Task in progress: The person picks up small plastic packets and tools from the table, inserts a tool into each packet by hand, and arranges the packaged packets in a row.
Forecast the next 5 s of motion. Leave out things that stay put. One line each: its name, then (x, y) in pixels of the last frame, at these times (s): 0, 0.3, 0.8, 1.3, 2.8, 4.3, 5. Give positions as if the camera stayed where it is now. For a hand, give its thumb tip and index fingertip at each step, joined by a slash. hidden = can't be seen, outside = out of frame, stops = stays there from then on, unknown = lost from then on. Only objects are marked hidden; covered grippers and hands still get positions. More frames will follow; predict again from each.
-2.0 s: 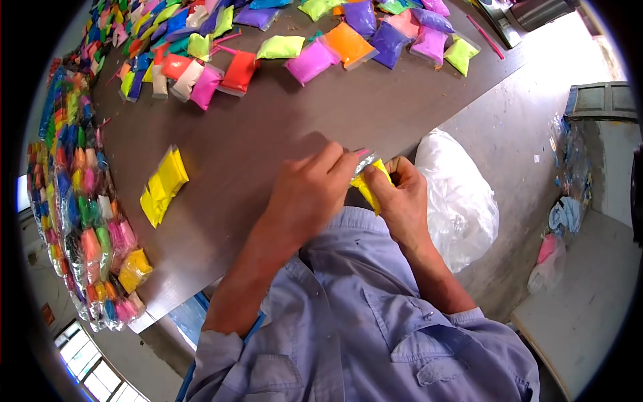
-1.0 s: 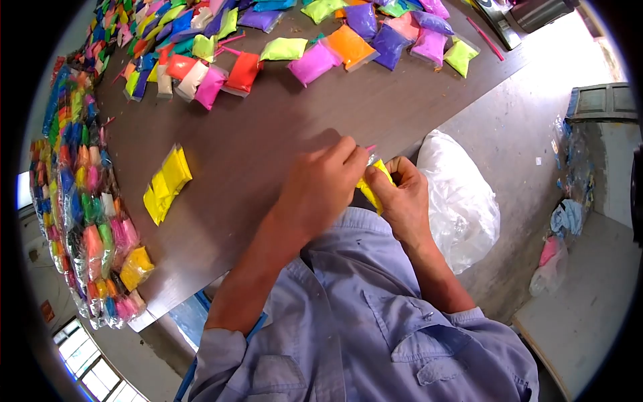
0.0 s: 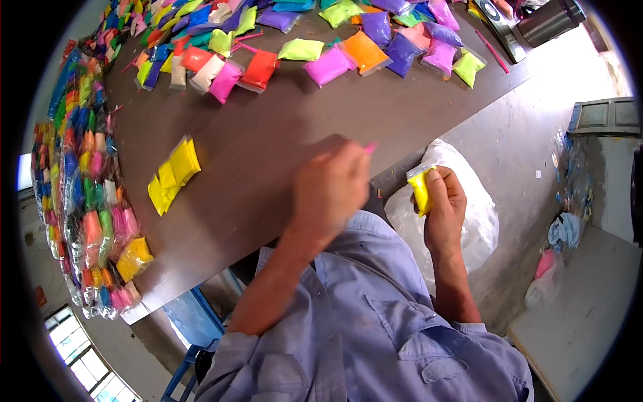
yellow clay packet: (421, 188) (447, 188) (457, 184) (396, 187) (242, 202) (260, 172) (258, 168)
small pink plastic tool: (369, 150) (350, 140) (365, 137) (320, 188) (179, 237) (162, 238) (168, 236)
left hand: (361, 154)/(357, 158) (348, 153)/(346, 152) (361, 147)/(356, 146) (315, 194)/(312, 186) (180, 247)/(178, 247) (162, 247)/(163, 245) (169, 244)/(168, 243)
right hand: (434, 169)/(422, 173) (462, 168)/(450, 170) (473, 172)/(465, 166) (419, 166)/(407, 165) (235, 184)/(242, 183) (271, 210)/(258, 168) (269, 208)/(257, 162)

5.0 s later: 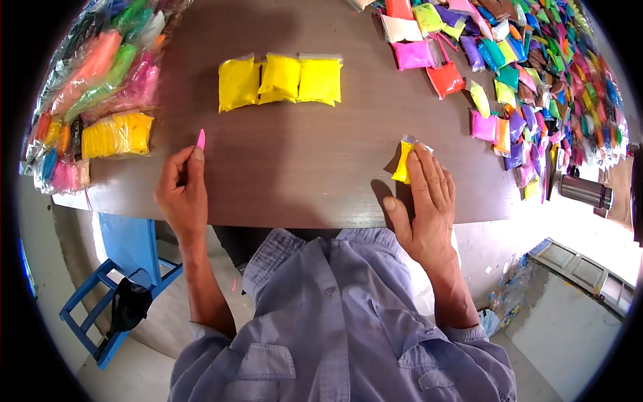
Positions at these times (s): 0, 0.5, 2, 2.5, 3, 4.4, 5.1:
yellow clay packet: (407, 161) (410, 165) (410, 162) (314, 161) (232, 141) (282, 183) (287, 184)
small pink plastic tool: (201, 140) (199, 140) (199, 138) (196, 137) (191, 138) (282, 156) (298, 175)
left hand: (197, 152)/(194, 149) (195, 152)/(192, 150) (193, 150)/(191, 148) (191, 150)/(191, 148) (187, 149)/(186, 149) (263, 161)/(263, 156) (282, 174)/(279, 172)
right hand: (385, 200)/(412, 155) (391, 204)/(428, 157) (408, 187)/(418, 153) (324, 188)/(317, 162) (246, 164)/(231, 140) (299, 215)/(284, 199) (299, 215)/(284, 199)

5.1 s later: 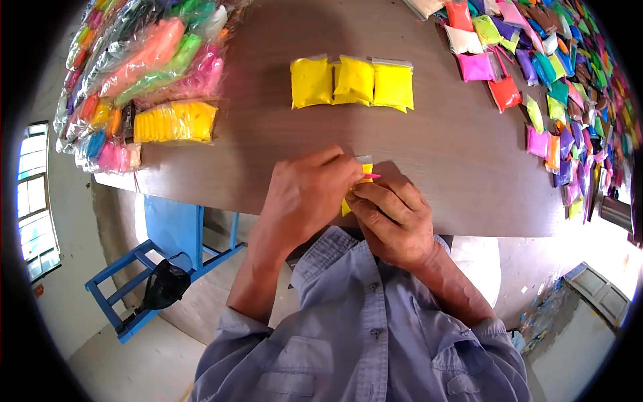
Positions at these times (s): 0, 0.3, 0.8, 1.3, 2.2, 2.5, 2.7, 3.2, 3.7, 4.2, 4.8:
yellow clay packet: (358, 184) (357, 185) (354, 183) (349, 184) (536, 208) (531, 209) (527, 205) (517, 200) (509, 191) (438, 189) (429, 193)
small pink plastic tool: (370, 176) (369, 156) (357, 160) (334, 174) (479, 238) (344, 160) (428, 207) (372, 167) (366, 165) (395, 209) (434, 177)
left hand: (354, 174)/(351, 172) (352, 159)/(350, 156) (340, 161)/(338, 159) (319, 182)/(315, 178) (467, 246)/(467, 242) (341, 166)/(339, 170) (414, 215)/(416, 217) (364, 175)/(359, 174) (357, 171)/(355, 173) (385, 221)/(382, 219) (422, 179)/(416, 179)
right hand: (365, 215)/(354, 198) (368, 209)/(357, 198) (366, 214)/(354, 199) (362, 206)/(352, 196) (534, 220)/(543, 210) (530, 222)/(538, 213) (526, 218)/(533, 208) (516, 214)/(522, 203) (509, 205)/(516, 195) (433, 210)/(445, 193) (428, 212)/(437, 202)

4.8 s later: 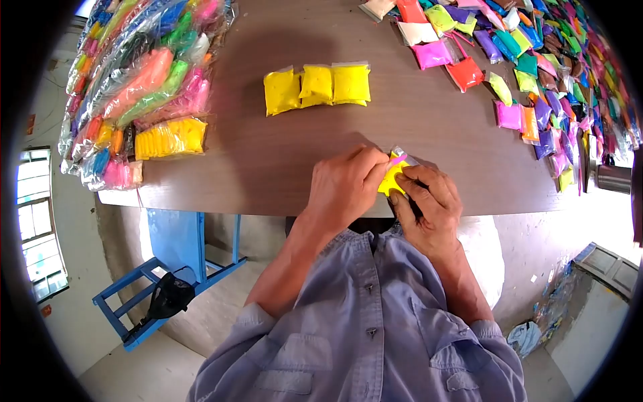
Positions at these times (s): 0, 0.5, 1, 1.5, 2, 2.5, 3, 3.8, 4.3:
yellow clay packet: (396, 175) (395, 174) (388, 172) stops
small pink plastic tool: (398, 159) (397, 155) (380, 177) (370, 174) (355, 164) (350, 166) (347, 167) (385, 174) (369, 164)
left hand: (386, 162)/(380, 163) (383, 159)/(379, 158) (367, 184)/(366, 183) (364, 184)/(360, 183) (347, 176)/(344, 178) (344, 178)/(340, 180) (343, 180)/(342, 180) (373, 187)/(374, 193) (359, 174)/(360, 175)
right hand: (398, 195)/(403, 182) (398, 194)/(402, 180) (400, 182)/(400, 165) (396, 180)/(400, 167) (395, 179)/(400, 167) (395, 181)/(402, 169) (394, 191)/(397, 166) (387, 191)/(403, 169) (386, 193)/(402, 172)

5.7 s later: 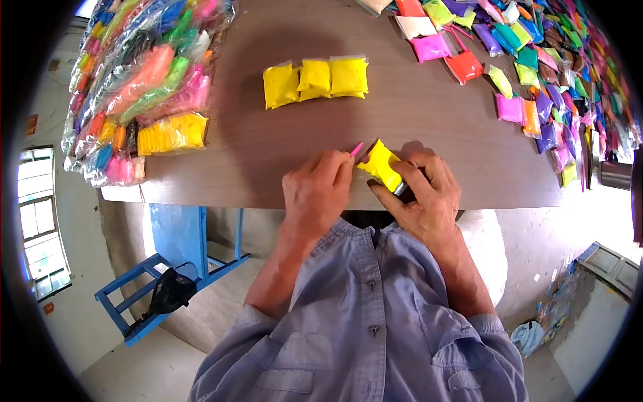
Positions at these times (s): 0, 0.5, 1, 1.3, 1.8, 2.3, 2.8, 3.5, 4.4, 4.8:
yellow clay packet: (382, 167) (380, 166) (385, 163) (397, 180) (391, 176) (392, 174) (402, 179) (410, 184) (414, 178) (407, 173)
small pink plastic tool: (356, 150) (351, 149) (345, 155) (398, 169) (381, 159) (379, 155) (379, 154) (384, 158) (415, 176) (283, 138)
left hand: (351, 161)/(348, 163) (346, 163)/(344, 163) (339, 165)/(333, 168) (385, 183)/(383, 180) (371, 172)/(371, 171) (368, 166)/(368, 166) (368, 166)/(366, 165) (370, 173)/(373, 170) (399, 187)/(400, 186) (280, 149)/(278, 149)
right hand: (382, 185)/(397, 162) (387, 191)/(398, 164) (391, 184)/(402, 161) (411, 181)/(417, 169) (407, 189)/(410, 178) (415, 180)/(414, 175) (424, 191)/(428, 181) (431, 196)/(436, 187) (439, 183)/(441, 175) (433, 175)/(431, 162)

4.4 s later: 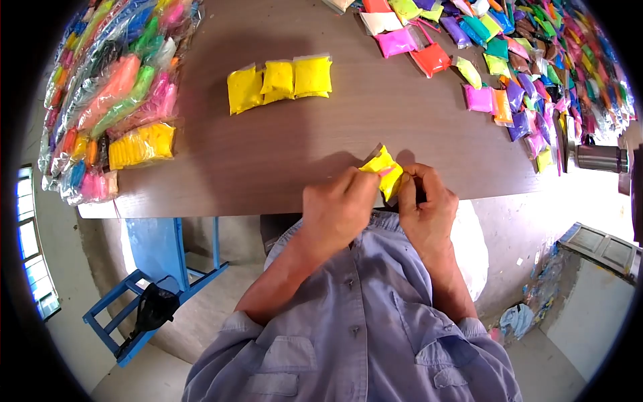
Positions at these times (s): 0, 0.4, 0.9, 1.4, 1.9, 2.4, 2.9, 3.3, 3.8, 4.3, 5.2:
yellow clay packet: (384, 174) (376, 170) (375, 165) (275, 148) (255, 135) stops
small pink plastic tool: (384, 172) (248, 142) (209, 143) stops
yellow clay packet: hidden outside outside outside outside outside outside outside outside outside (403, 46)
left hand: (368, 184)/(369, 183) (246, 155)/(244, 154) (206, 154)/(204, 155) stops
right hand: (409, 178)/(410, 170) (402, 170)/(399, 157) (361, 193)/(378, 159) (276, 172)/(267, 148) (259, 155)/(245, 133) (261, 157)/(255, 129) (319, 152)/(317, 135) (323, 153)/(322, 138) (324, 149)/(323, 136) outside (418, 36)/(406, 44)

